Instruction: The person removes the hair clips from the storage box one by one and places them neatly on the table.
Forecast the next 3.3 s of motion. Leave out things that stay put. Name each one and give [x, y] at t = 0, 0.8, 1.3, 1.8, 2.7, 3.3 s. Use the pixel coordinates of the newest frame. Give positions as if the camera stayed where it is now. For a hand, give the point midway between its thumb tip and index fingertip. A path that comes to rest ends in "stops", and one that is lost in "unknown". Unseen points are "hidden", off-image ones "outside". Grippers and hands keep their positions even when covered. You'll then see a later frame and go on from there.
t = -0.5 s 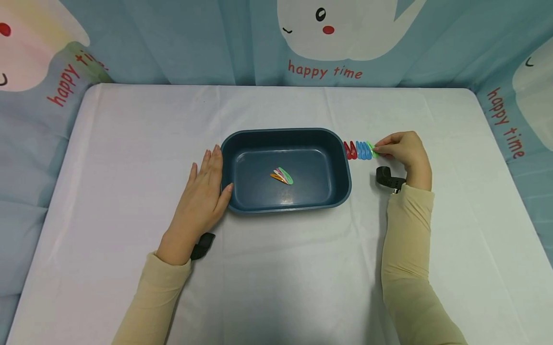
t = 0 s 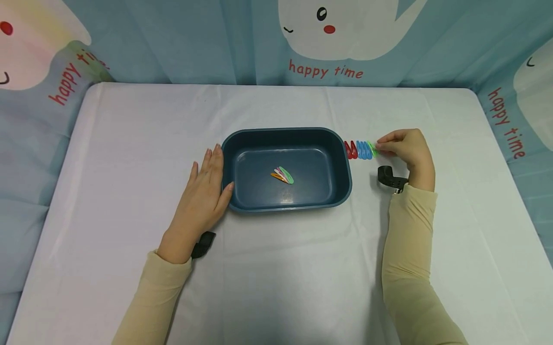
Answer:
right hand: [373, 143] [364, 134] [348, 137] [334, 142] [318, 150] [301, 156]

